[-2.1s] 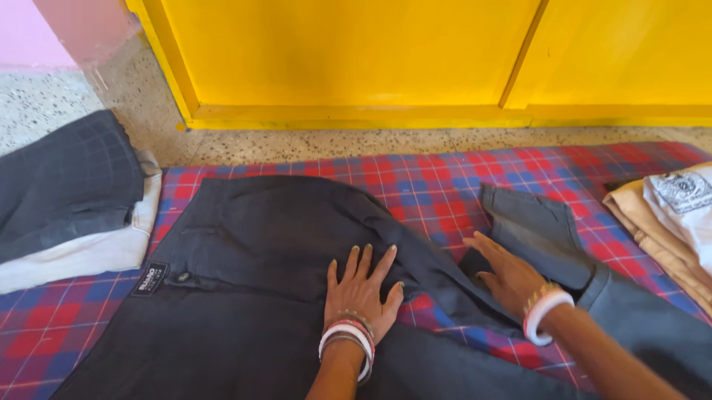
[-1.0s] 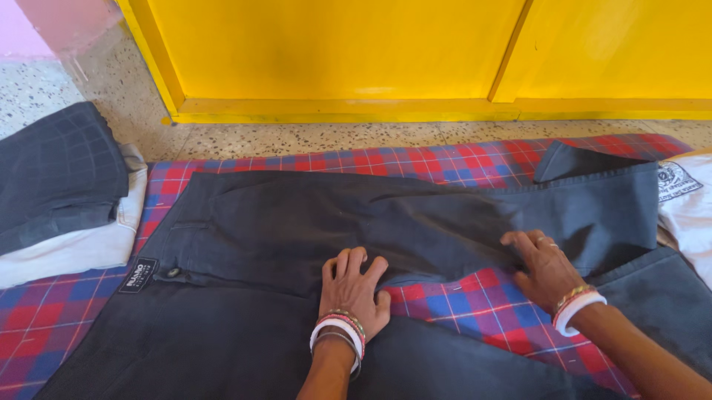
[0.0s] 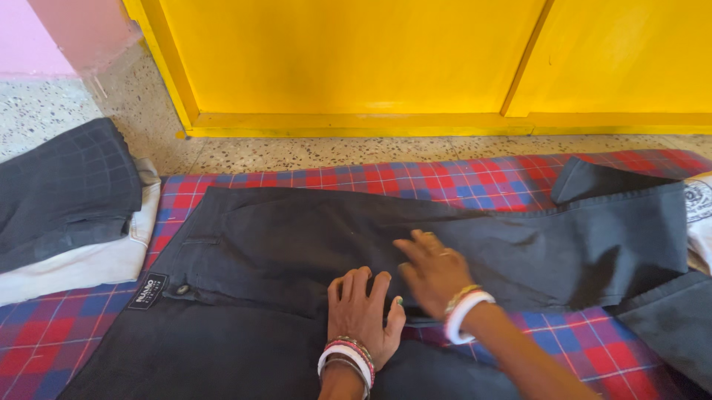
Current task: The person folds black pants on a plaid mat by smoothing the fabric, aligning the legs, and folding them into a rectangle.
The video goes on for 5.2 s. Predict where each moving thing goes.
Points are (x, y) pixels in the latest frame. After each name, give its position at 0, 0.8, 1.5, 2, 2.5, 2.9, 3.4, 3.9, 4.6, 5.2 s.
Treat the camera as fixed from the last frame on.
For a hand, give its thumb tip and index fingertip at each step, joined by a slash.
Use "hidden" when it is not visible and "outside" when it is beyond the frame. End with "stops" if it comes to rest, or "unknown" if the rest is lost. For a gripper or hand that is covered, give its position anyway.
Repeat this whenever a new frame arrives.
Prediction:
black pants: (380, 302) (362, 302) (362, 302) (362, 302) (362, 302) (362, 302) (362, 302) (362, 302) (362, 302) (369, 296)
left hand: (398, 302)/(384, 277) (328, 265)/(312, 235) (331, 268)/(313, 243) (334, 267)/(315, 242) (331, 268)/(313, 241) stops
right hand: (406, 267)/(402, 240) (447, 263)/(463, 237) (460, 241)/(477, 219) (352, 251)/(364, 220) (486, 238)/(508, 217) (349, 271)/(357, 240) (436, 258)/(451, 228) (434, 248)/(452, 220) (374, 233)/(377, 204) (386, 215)/(399, 187)

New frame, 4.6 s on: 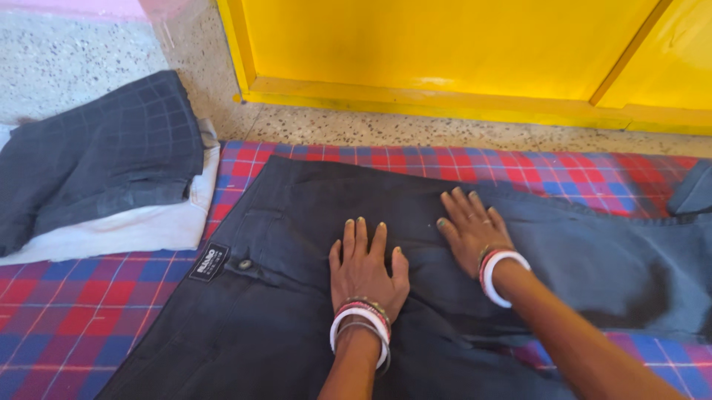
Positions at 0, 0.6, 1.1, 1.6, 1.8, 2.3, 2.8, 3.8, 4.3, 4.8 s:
black pants: (439, 306) (440, 297) (421, 310) (441, 334) (443, 384) outside outside outside outside outside
left hand: (398, 252)/(378, 224) (401, 255)/(379, 225) (387, 240)/(390, 190) (335, 215)/(339, 210) (299, 250)/(314, 232) (233, 392)/(255, 376) outside outside outside (222, 323)/(177, 271)
right hand: (441, 227)/(446, 195) (453, 208)/(469, 179) (464, 244)/(451, 225) (531, 305)/(518, 272) (570, 344)/(557, 301) outside outside outside outside (562, 379)/(554, 357)

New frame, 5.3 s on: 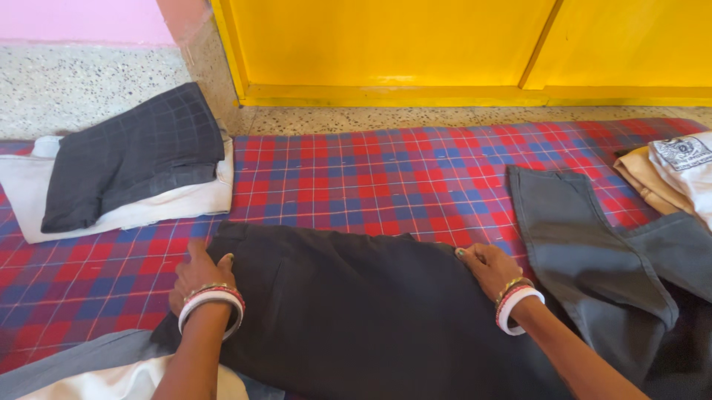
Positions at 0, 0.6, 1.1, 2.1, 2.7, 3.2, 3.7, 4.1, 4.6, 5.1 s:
black pants: (434, 322) (437, 324) (445, 331) (445, 331) (426, 326) (395, 296) (391, 284) (398, 284) (398, 284) (406, 282)
left hand: (229, 258)/(200, 248) (231, 271)/(213, 250) (255, 274)/(265, 236) (327, 275)/(317, 235) (264, 290)/(202, 245) (207, 266)/(151, 215) (261, 255)/(252, 223) (319, 273)/(317, 238) (376, 299)/(353, 259) (396, 303)/(365, 267)
right hand: (462, 248)/(467, 262) (466, 253)/(477, 257) (362, 329)/(358, 286) (463, 305)/(474, 272) (392, 277)/(408, 222) (365, 233)/(374, 198) (365, 268)/(368, 233) (444, 294)/(452, 256) (501, 317)/(493, 276) (553, 292)/(567, 253)

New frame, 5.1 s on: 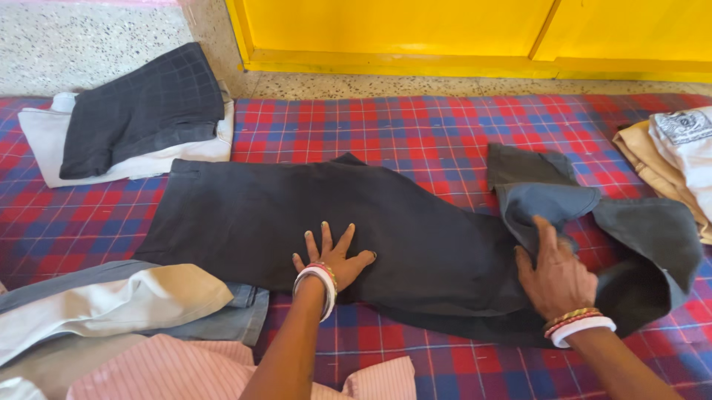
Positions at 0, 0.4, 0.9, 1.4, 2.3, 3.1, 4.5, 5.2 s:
black pants: (387, 242) (387, 241) (386, 245) (391, 241) (392, 242) (402, 240) stops
left hand: (373, 258)/(349, 226) (376, 250)/(349, 228) (372, 246)/(347, 226) (372, 245)/(349, 226) (383, 225)/(349, 204) (451, 288)/(426, 241) (454, 292)/(427, 242) (457, 294)/(429, 240)
right hand: (519, 254)/(537, 219) (451, 179)/(460, 147) (504, 248)/(521, 220) (524, 240)/(535, 219) (565, 253)/(567, 250) (602, 260)/(626, 232) (589, 241)/(596, 236) (488, 268)/(489, 245)

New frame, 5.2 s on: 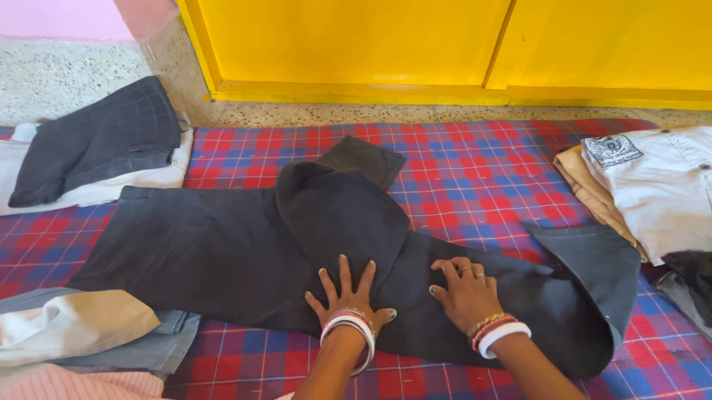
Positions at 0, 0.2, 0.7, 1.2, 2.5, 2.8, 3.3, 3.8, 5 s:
left hand: (394, 313)/(370, 260) (372, 263)/(333, 227) (358, 275)/(321, 255) (335, 244)/(309, 224) (413, 324)/(442, 306) (379, 270)/(389, 242) (402, 264)/(412, 250) (411, 299)/(377, 257) (405, 308)/(376, 265)
right hand: (432, 287)/(434, 263) (433, 287)/(437, 263) (435, 288)/(438, 266) (437, 289)/(440, 265) (451, 256)/(469, 238) (463, 257)/(471, 249) (432, 279)/(446, 205) (550, 264)/(546, 225) (547, 243)/(633, 226)

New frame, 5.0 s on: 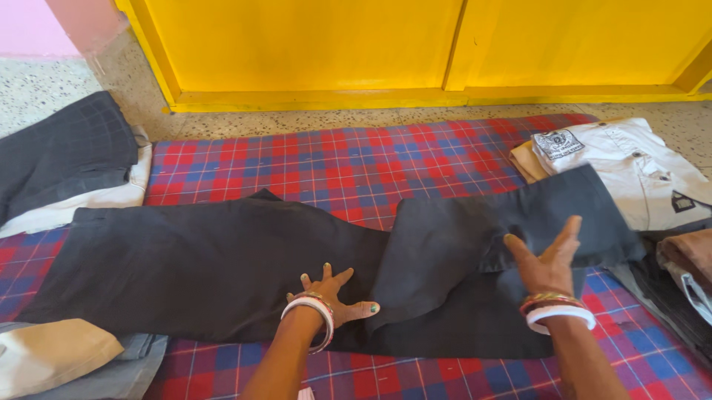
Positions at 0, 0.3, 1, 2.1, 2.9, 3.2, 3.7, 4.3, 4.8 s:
left hand: (380, 311)/(350, 271) (372, 317)/(349, 271) (368, 327)/(349, 271) (364, 335)/(352, 270) (331, 360)/(346, 289) (310, 341)/(332, 300) (298, 336)/(311, 319) (299, 357)/(310, 346) (384, 269)/(375, 240)
right hand: (506, 238)/(579, 216) (459, 298)/(481, 252) (496, 276)/(478, 235) (407, 301)/(415, 267) (455, 349)/(436, 285) (471, 338)/(452, 305) (474, 338)/(476, 334) (474, 352)/(477, 347) (395, 276)/(399, 246)

